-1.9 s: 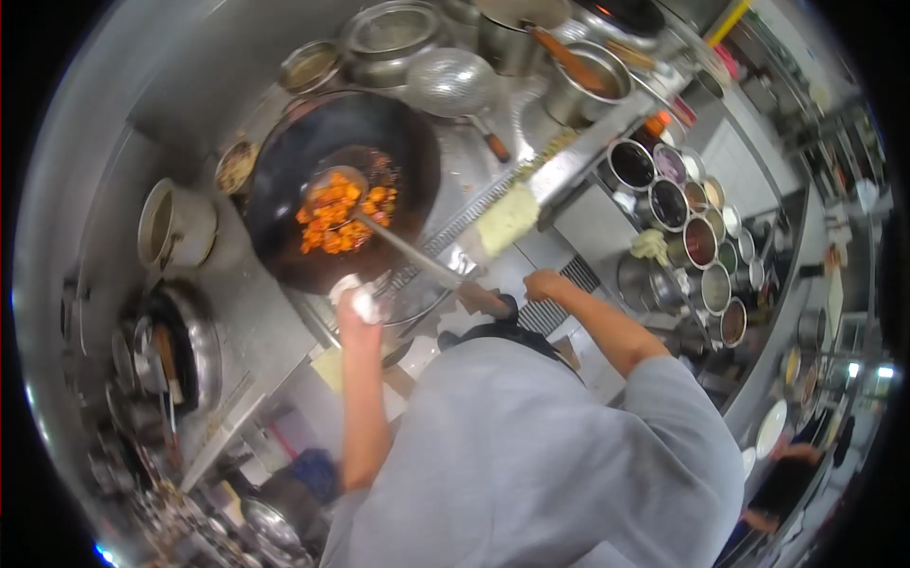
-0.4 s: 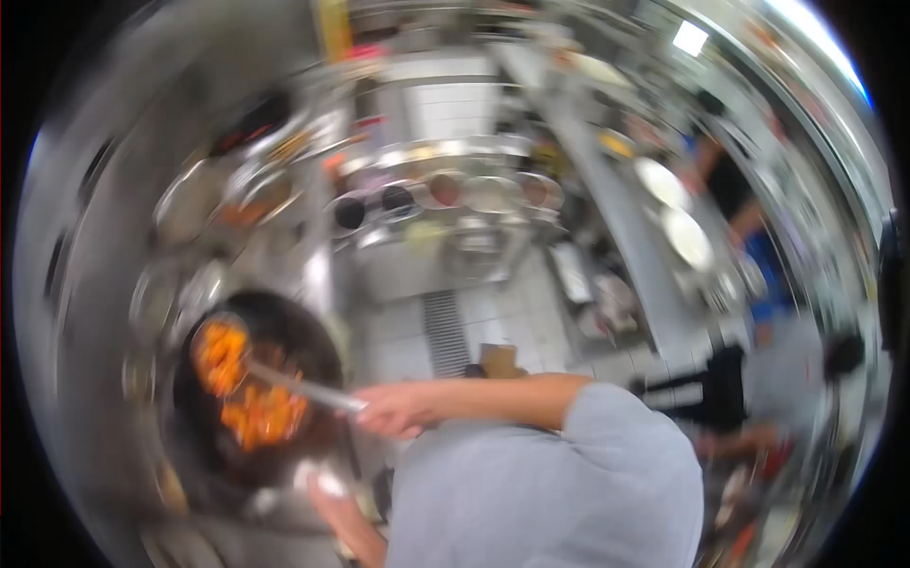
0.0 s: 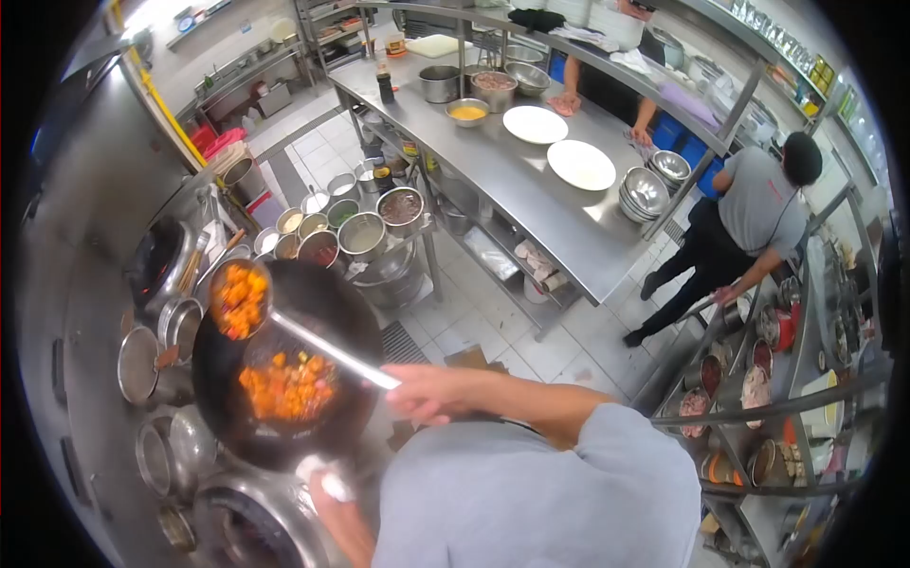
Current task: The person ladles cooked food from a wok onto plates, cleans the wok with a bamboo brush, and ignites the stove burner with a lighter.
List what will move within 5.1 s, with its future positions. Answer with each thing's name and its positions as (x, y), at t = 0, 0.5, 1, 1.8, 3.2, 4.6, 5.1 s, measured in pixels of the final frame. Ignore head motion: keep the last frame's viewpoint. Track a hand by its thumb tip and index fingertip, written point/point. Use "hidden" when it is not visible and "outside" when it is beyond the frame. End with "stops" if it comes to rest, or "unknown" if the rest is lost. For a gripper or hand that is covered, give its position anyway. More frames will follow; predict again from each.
black wok: (287, 366) (433, 230) (465, 182) (461, 155) (478, 130) (451, 133) (453, 134)
long steel ladle: (313, 338) (504, 199) (585, 163) (582, 156) (505, 141) (546, 104) (548, 113)
white cloth: (327, 479) (411, 335) (430, 261) (428, 216) (464, 174) (436, 186) (437, 183)
left hand: (317, 464)/(320, 456) (415, 324)/(415, 319) (434, 251)/(435, 247) (433, 209)/(431, 203) (467, 163)/(461, 159) (435, 177)/(435, 176) (436, 173)/(436, 172)
right hand: (394, 399)/(371, 390) (551, 260)/(529, 251) (584, 206)/(583, 203) (580, 198)/(589, 193) (540, 167)/(530, 168) (557, 134)/(557, 133) (552, 141)/(553, 137)

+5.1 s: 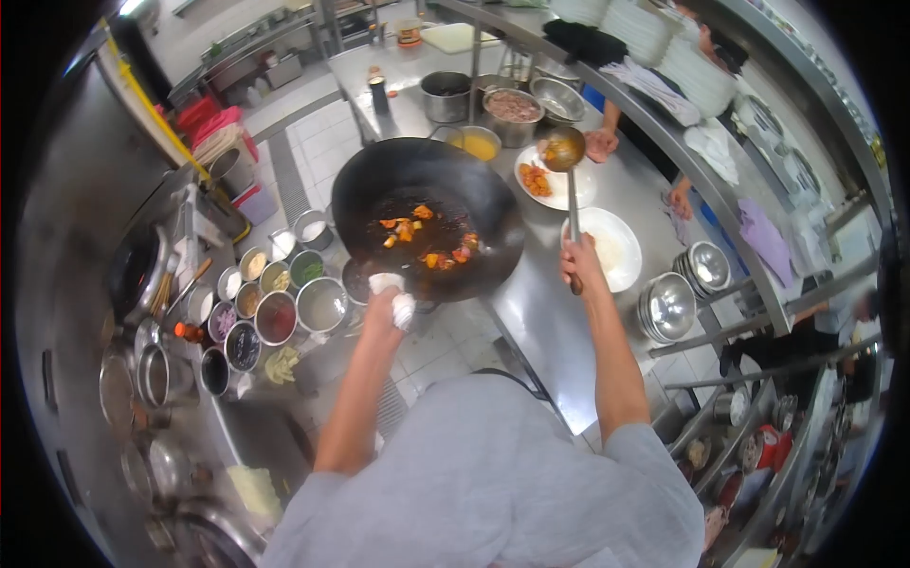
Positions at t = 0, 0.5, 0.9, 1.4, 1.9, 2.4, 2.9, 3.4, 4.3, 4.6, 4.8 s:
black wok: (427, 220) (427, 217) (436, 218) (431, 217) (422, 219) (421, 217) (421, 211) (433, 213) (453, 228) (457, 229) (461, 226)
long steel ladle: (572, 202) (496, 241) (452, 285) (539, 211) (556, 203) (554, 201) (525, 252) (443, 280) (613, 280) (551, 284) (502, 289)
white cloth: (395, 297) (398, 290) (407, 283) (387, 299) (388, 300) (388, 292) (388, 285) (401, 290) (404, 303) (413, 307) (424, 300)
left hand: (396, 281)/(396, 278) (407, 278)/(401, 266) (412, 270)/(404, 261) (390, 283)/(392, 281) (390, 287)/(389, 283) (393, 279)/(389, 273) (396, 274)/(389, 260) (402, 276)/(396, 265) (407, 290)/(407, 286) (421, 298)/(416, 282) (432, 291)/(422, 274)
right hand: (568, 242)/(571, 228) (510, 301)/(517, 277) (495, 346)/(484, 332) (552, 282)/(547, 261) (551, 257)/(569, 233) (551, 260)/(567, 231) (547, 317)/(557, 284) (516, 344)/(481, 330) (589, 357)/(611, 331) (553, 353)/(566, 324) (508, 357)/(518, 328)

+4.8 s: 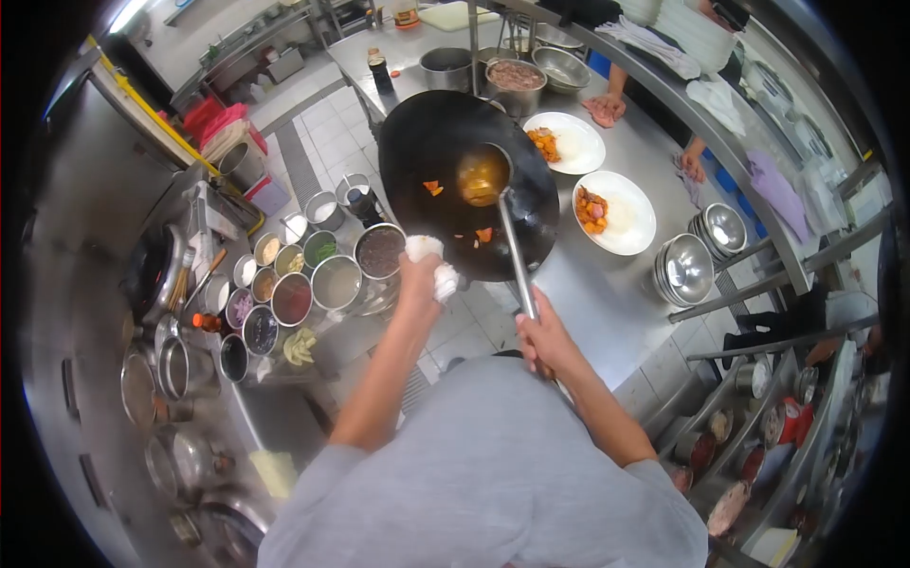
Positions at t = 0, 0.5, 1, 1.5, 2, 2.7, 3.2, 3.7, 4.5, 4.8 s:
black wok: (466, 187) (453, 193) (445, 191) (441, 178) (443, 172) (451, 172) (433, 200) (370, 278) (234, 525) (243, 561)
long steel ladle: (512, 248) (548, 171) (569, 158) (537, 223) (458, 251) (444, 232) (605, 222) (625, 244) (204, 516) (204, 554)
white cloth: (434, 264) (413, 271) (412, 266) (404, 251) (415, 246) (421, 250) (376, 283) (339, 396) outside outside
left hand: (441, 254)/(430, 238) (414, 256)/(415, 252) (416, 255)/(409, 241) (410, 239)/(404, 223) (416, 235)/(405, 225) (422, 240)/(407, 229) (378, 271)/(378, 266) (333, 382)/(336, 378) outside outside
right hand: (521, 318)/(531, 289) (575, 260)/(564, 231) (567, 211)/(581, 182) (568, 289)/(573, 258) (531, 312)/(496, 301) (501, 310)/(482, 290) (574, 326)/(603, 291) (609, 328)/(631, 299) (280, 546)/(276, 538) (229, 550)/(228, 552)

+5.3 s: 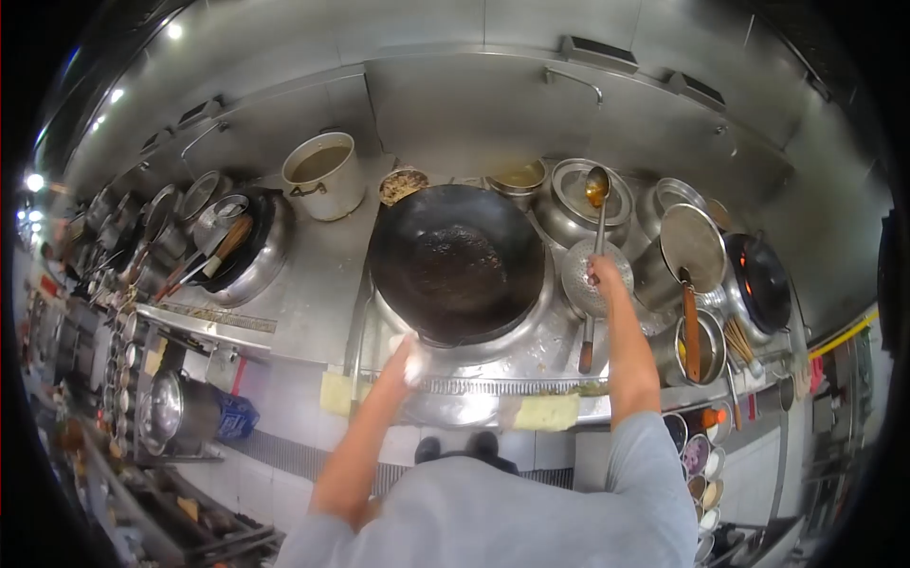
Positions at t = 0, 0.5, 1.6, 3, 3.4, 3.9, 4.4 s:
long steel ladle: (600, 224) (604, 239) hidden hidden hidden (473, 293) (473, 293)
white cloth: (411, 359) hidden outside hidden hidden hidden hidden
left hand: (408, 339)/(416, 345) (368, 501)/(363, 497) (392, 566)/(392, 567) unknown
right hand: (588, 251)/(589, 253) (618, 264)/(610, 260) (615, 250)/(607, 245) (329, 490)/(323, 458) (323, 557)/(298, 555) outside (515, 434)/(517, 433)

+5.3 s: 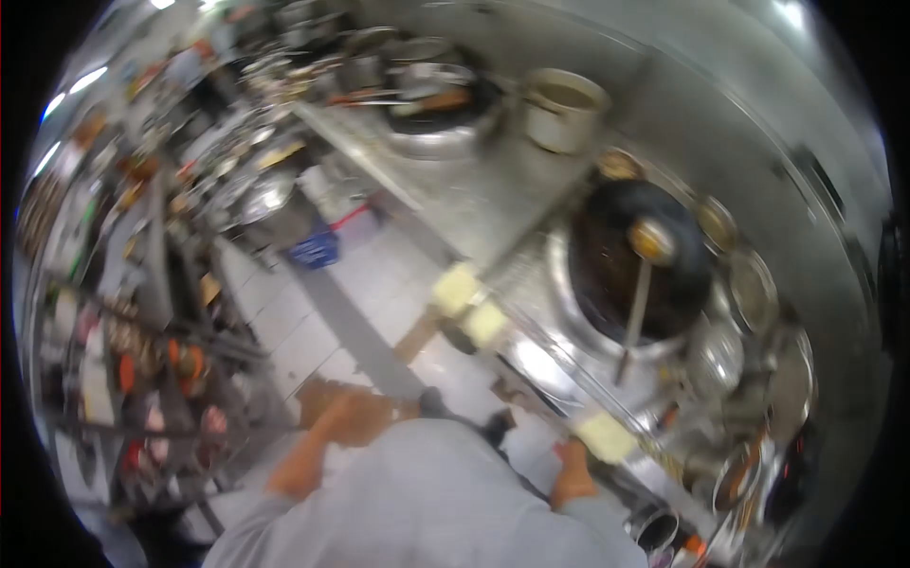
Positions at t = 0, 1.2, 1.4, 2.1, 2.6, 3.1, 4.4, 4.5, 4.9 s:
long steel ladle: (640, 295) (640, 295) (640, 295) (640, 295) (640, 295) (640, 295) (598, 273) stops
bamboo wok brush: hidden hidden hidden hidden outside (565, 560) (665, 278) (685, 268) (663, 263)
left hand: (361, 401)/(363, 388) (449, 315)/(459, 334) (464, 388)/(460, 393) (480, 464)/(484, 459) (494, 493)/(503, 487) (479, 412)/(491, 406) (576, 262)/(583, 263) (577, 265)/(586, 269) (587, 287)/(593, 282)
right hand: (577, 433)/(569, 434) (459, 534)/(467, 534) (420, 563)/(423, 566) outside/(346, 564) outside (512, 565)/(523, 561) (684, 299)/(694, 291) (695, 289)/(701, 283) (673, 292)/(675, 290)

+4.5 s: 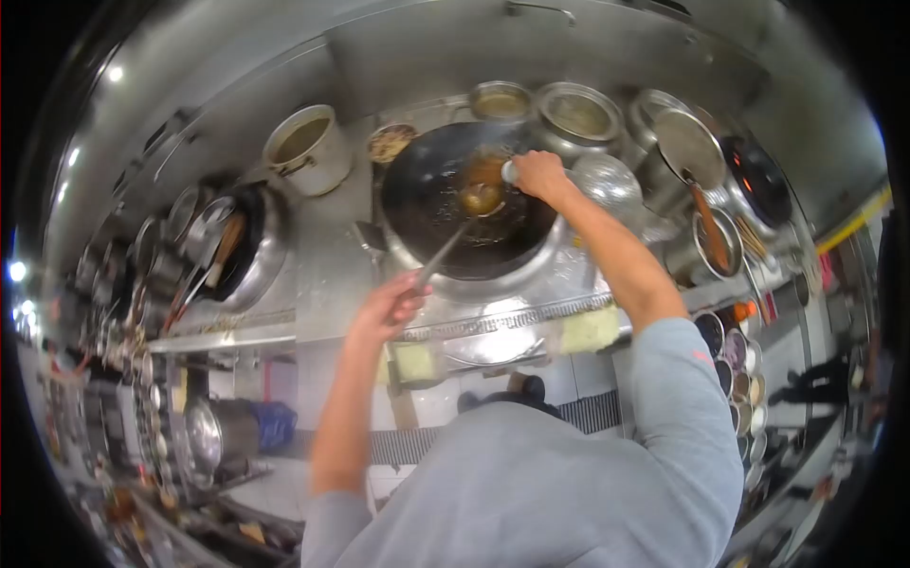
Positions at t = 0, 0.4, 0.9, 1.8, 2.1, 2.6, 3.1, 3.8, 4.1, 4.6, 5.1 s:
long steel ladle: (451, 244) (448, 240) (438, 237) (413, 226) (421, 230) (436, 243) (417, 247) (431, 242) (387, 272) (337, 304) (351, 306)
bamboo wok brush: (498, 172) (480, 188) (499, 177) (518, 187) (483, 198) (463, 185) (452, 186) (513, 201) (592, 248) (596, 289) (596, 289)
left hand: (411, 276)/(423, 267) (436, 281)/(440, 267) (427, 294)/(418, 270) (405, 287)/(394, 259) (405, 287)/(398, 259) (411, 279)/(416, 269) (342, 315)/(368, 283) (409, 312)/(394, 298) (375, 349)/(362, 337) (358, 351)/(340, 342) (369, 359)/(352, 341)
right hand: (522, 177)/(523, 167) (505, 201)/(507, 195) (521, 177)/(520, 172) (527, 194)/(536, 180) (506, 204)/(510, 190) (485, 191)/(489, 177) (479, 178)/(478, 173) (560, 243)/(565, 222) (610, 288)/(607, 276) (573, 347)/(577, 347) (504, 363)/(498, 363)

